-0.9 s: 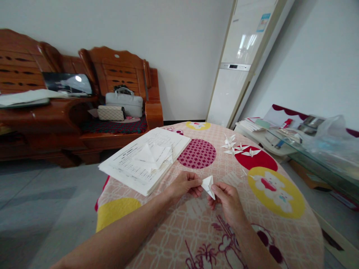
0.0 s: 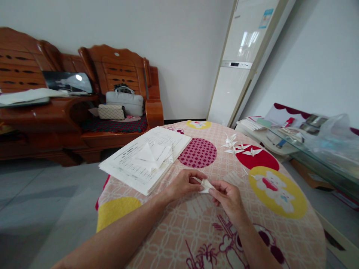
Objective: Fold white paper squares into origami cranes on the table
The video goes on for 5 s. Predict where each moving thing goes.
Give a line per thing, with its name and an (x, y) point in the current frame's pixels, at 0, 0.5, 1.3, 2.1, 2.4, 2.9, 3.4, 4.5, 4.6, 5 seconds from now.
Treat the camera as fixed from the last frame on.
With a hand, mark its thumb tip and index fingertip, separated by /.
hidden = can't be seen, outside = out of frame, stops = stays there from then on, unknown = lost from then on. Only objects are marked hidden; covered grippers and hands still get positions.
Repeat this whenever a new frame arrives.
partly folded white origami paper: (206, 187) (206, 186) (207, 184) (206, 191) (206, 191) (204, 190) (200, 194) (197, 195) stops
left hand: (206, 190)/(207, 181) (206, 189)/(206, 179) (203, 184)/(207, 177) (201, 189)/(206, 187) (202, 192)/(206, 186) (199, 188)/(203, 182) (197, 195)/(201, 190) (189, 192)/(194, 191) stops
right hand: (210, 189)/(208, 184) (212, 185)/(209, 182) (213, 185)/(209, 182) (211, 191)/(208, 183) (213, 197)/(207, 184) (209, 196)/(204, 179) (207, 196)/(204, 202) (207, 198)/(203, 206) (207, 199)/(203, 206) (206, 197)/(199, 201)

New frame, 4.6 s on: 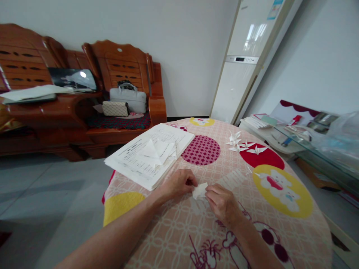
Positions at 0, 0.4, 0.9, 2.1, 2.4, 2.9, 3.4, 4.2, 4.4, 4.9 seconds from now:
left hand: (192, 188)/(197, 188) (191, 188)/(198, 188) (205, 190)/(199, 189) (195, 184)/(193, 187) (194, 183)/(193, 186) (198, 182)/(199, 179) (198, 182)/(197, 177) (195, 181)/(195, 183) (194, 184)/(195, 184) (191, 183)/(197, 183)
right hand: (210, 195)/(206, 202) (210, 193)/(203, 198) (208, 187)/(201, 184) (203, 199)/(201, 203) (206, 192)/(201, 192) (206, 184)/(203, 176) (206, 184)/(203, 176) (207, 187)/(201, 183) (198, 197)/(195, 200) (200, 198)/(200, 203)

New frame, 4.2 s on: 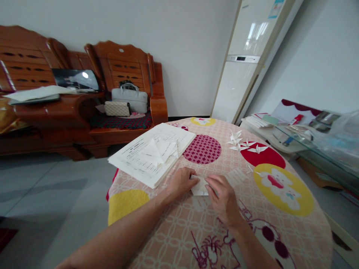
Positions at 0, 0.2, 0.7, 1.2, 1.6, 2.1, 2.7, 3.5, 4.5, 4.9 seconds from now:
partly folded white origami paper: (201, 187) (199, 185) (199, 186) (200, 187) (201, 187) (207, 182) (204, 184) (208, 185) (207, 191) (205, 192)
left hand: (196, 179)/(196, 182) (196, 182)/(197, 182) (193, 181)/(198, 181) (194, 183)/(197, 181) (193, 186)/(197, 183) (204, 181)/(207, 175) (203, 184)/(209, 179) (201, 183)/(206, 181) (202, 190)/(209, 181) (202, 191)/(208, 182)
right hand: (209, 185)/(203, 181) (200, 195)/(197, 197) (201, 196)/(201, 201) (205, 196)/(206, 201) (204, 193)/(210, 196) (213, 186)/(211, 192) (212, 190)/(209, 193) (218, 191)/(210, 189) (210, 184)/(207, 185) (209, 187)/(205, 183)

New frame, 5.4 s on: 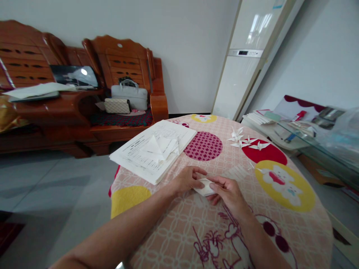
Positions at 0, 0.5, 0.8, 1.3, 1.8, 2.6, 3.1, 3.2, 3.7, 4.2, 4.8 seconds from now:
left hand: (204, 188)/(207, 176) (194, 184)/(204, 178) (194, 182)/(197, 189) (192, 187)/(193, 189) (205, 195)/(205, 194) (206, 196)/(207, 189) (202, 192)/(203, 191) (202, 193)/(201, 192) (203, 195)/(204, 194) (201, 192)/(200, 192) (201, 190)/(197, 191)
right hand: (210, 185)/(206, 180) (211, 188)/(210, 183) (211, 188)/(211, 181) (212, 188)/(212, 181) (213, 188)/(210, 188) (211, 193)/(206, 193) (211, 193)/(208, 195) stops

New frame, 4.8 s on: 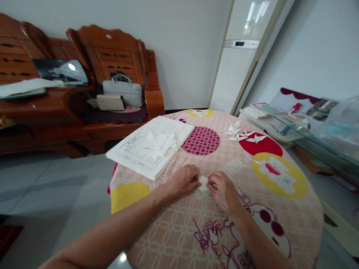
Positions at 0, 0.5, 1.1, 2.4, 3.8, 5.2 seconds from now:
left hand: (200, 183)/(196, 184) (198, 182)/(196, 184) (197, 182)/(195, 183) (193, 182)/(199, 177) (186, 175)/(191, 175) (189, 177)/(189, 179)
right hand: (211, 184)/(209, 188) (206, 184)/(208, 185) (203, 184)/(207, 185) (211, 184)/(211, 188) (205, 186)/(197, 185) (206, 188)/(196, 183)

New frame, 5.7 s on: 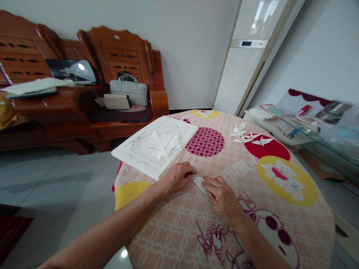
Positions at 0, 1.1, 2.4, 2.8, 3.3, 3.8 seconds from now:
partly folded white origami paper: (200, 183) (203, 185) (212, 191) (210, 188) (208, 194) (210, 197)
left hand: (191, 176)/(196, 176) (193, 182)/(198, 186) (215, 182)/(214, 175) (215, 181)/(211, 174) (214, 186)/(214, 173) (216, 188)/(217, 175)
right hand: (210, 191)/(199, 186) (210, 194)/(207, 200) (216, 183)/(218, 190) (214, 182)/(216, 188) stops

